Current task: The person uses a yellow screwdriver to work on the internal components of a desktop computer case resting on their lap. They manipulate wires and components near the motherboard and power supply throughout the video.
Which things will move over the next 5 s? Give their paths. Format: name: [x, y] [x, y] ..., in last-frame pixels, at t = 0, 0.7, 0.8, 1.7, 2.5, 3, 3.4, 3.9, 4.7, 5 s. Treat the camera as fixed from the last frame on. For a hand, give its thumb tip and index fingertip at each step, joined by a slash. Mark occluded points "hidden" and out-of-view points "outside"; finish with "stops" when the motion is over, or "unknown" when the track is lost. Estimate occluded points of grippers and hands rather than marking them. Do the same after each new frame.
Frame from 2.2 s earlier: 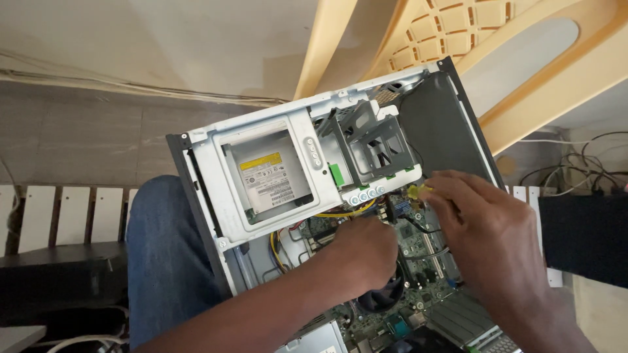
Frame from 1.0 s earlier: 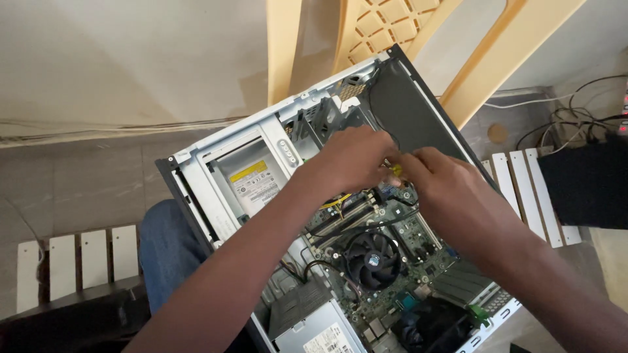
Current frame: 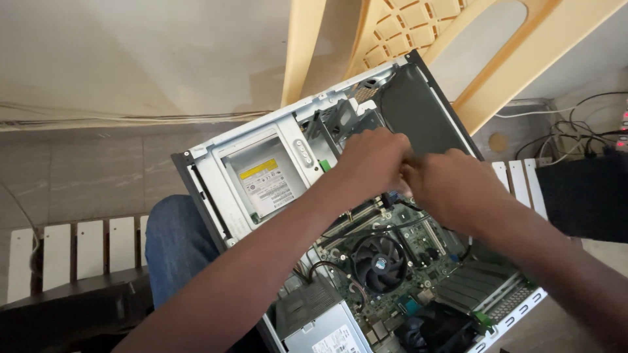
yellow-handled screwdriver: [404, 175] [408, 175] [406, 176] [423, 176] [412, 179] [408, 173] stops
left hand: [408, 190]/[401, 170] [406, 183]/[397, 160] [404, 185]/[396, 165] [409, 184]/[403, 167] [407, 189]/[406, 172] [393, 185]/[410, 172] [395, 197]/[414, 166] [409, 192]/[403, 173] [410, 189]/[403, 177] [411, 195]/[415, 172]
right hand: [398, 172]/[424, 188] [428, 186]/[424, 171] [450, 190]/[424, 182] [437, 186]/[432, 176] [412, 188]/[415, 174] [434, 191]/[407, 184] [417, 177]/[420, 176] [414, 188]/[411, 182] stops

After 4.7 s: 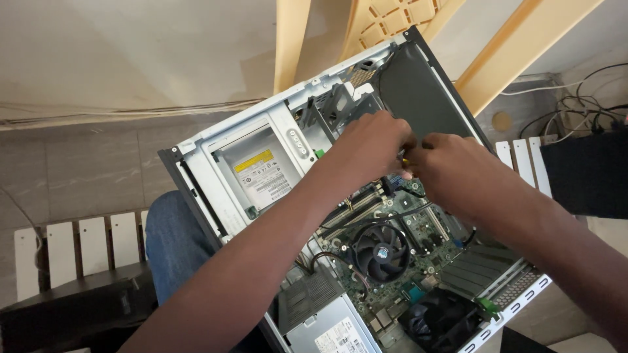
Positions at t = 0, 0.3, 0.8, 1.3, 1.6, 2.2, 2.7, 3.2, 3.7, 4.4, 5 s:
yellow-handled screwdriver: [405, 162] [407, 160] [410, 158] [413, 155] [457, 192] [324, 253] [320, 236] [318, 228] [315, 211] [370, 261] [357, 264]
left hand: [410, 176]/[403, 163] [411, 182]/[416, 158] [395, 184]/[426, 137] [409, 178]/[416, 130] [273, 233]/[286, 212] [236, 249]/[214, 274] [238, 250]/[220, 279] [236, 247]/[220, 276] [236, 248]/[221, 282] [242, 249]/[227, 285] [238, 249]/[222, 284]
right hand: [415, 168]/[413, 170] [416, 172]/[412, 172] [419, 166]/[425, 165] [410, 157]/[425, 158] [462, 194]/[456, 179] [346, 274]/[329, 245] [338, 256]/[322, 231] [351, 256]/[332, 244] [336, 242]/[338, 242] [397, 292]/[369, 258] [390, 303]/[357, 268]

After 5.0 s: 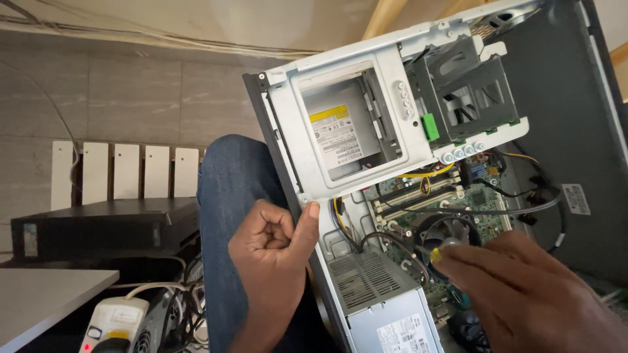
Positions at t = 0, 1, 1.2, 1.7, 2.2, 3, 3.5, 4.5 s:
yellow-handled screwdriver: [436, 255] [418, 241] [414, 235] [422, 234] [465, 239] [413, 249] [443, 234] [426, 240]
left hand: [313, 208]/[289, 245] [312, 205]/[289, 242] [316, 206]/[292, 244] [357, 281]/[409, 260] [355, 242]/[356, 238] [356, 244]/[362, 233] [358, 234]/[363, 224] [360, 235]/[371, 214]
right hand: [468, 306]/[440, 259] [445, 269]/[417, 240] [441, 257]/[424, 249] [447, 286]/[422, 228] [478, 274]/[431, 233] [448, 286]/[407, 247] [475, 280]/[428, 258] [466, 282]/[419, 252]

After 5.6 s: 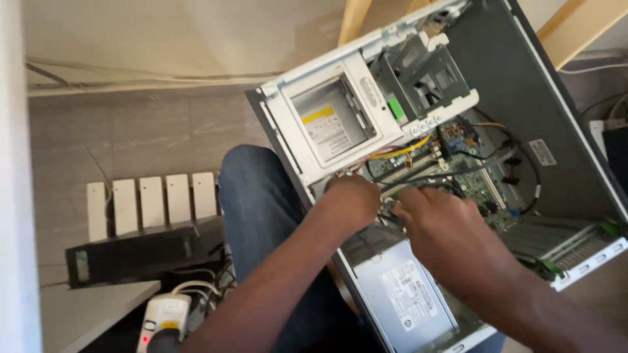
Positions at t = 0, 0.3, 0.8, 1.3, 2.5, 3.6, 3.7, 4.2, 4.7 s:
yellow-handled screwdriver: [395, 206] [408, 211] [420, 216] [417, 215] [429, 187] outside [614, 349] [538, 310] [530, 307]
left hand: [364, 213]/[366, 204] [367, 207]/[371, 203] [356, 211]/[360, 210] [357, 215]/[360, 209] [357, 213]/[356, 211] [443, 251]/[433, 243] [440, 249]/[432, 242] [433, 249]/[424, 243] [433, 247]/[422, 243]
right hand: [404, 213]/[412, 218] [440, 232]/[417, 223] [456, 230]/[416, 216] [443, 228]/[422, 224] [433, 193]/[436, 208] outside outside [542, 326]/[545, 301] [539, 319]/[542, 303]

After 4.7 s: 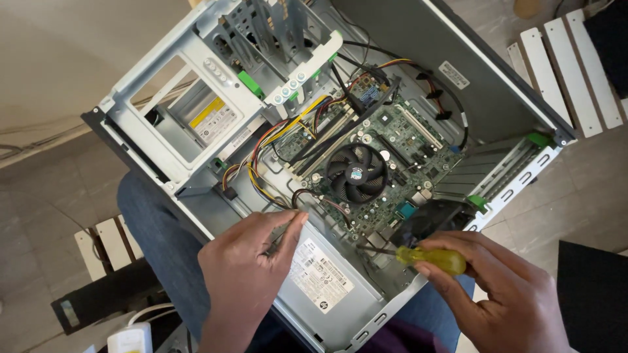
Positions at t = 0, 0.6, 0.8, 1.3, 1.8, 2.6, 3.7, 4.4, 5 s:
yellow-handled screwdriver: [412, 256] [394, 249] [393, 249] [392, 248] [384, 255] [368, 254] hidden [372, 235] [372, 238]
left hand: [303, 219]/[294, 218] [301, 220]/[292, 217] [301, 221]/[291, 214] [303, 217]/[290, 219] [303, 218]/[292, 218] [338, 246]/[336, 236] [345, 336]/[304, 336] [289, 288]/[272, 317] [291, 289]/[273, 318]
right hand: [419, 268]/[426, 248] [395, 260]/[408, 242] [394, 260]/[404, 240] [396, 256]/[404, 242] [377, 261]/[391, 257] [365, 285]/[363, 253] [430, 272]/[400, 275] [423, 262]/[383, 260] [405, 270]/[392, 273]

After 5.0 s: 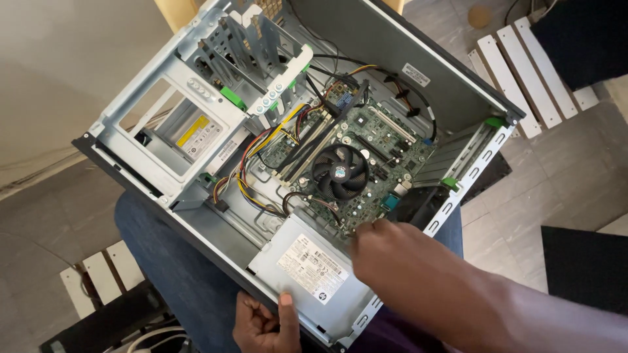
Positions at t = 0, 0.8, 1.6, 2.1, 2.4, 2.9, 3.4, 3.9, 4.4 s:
yellow-handled screwdriver: [354, 235] hidden [371, 236] [371, 232] [365, 236] hidden hidden hidden hidden
right hand: [386, 260]/[375, 265] [361, 251]/[374, 258] [368, 239]/[387, 253] [381, 235]/[389, 251] [385, 238]/[376, 243] [363, 260]/[359, 265] [408, 259]/[368, 269] [369, 249]/[358, 261] [397, 237]/[356, 244]

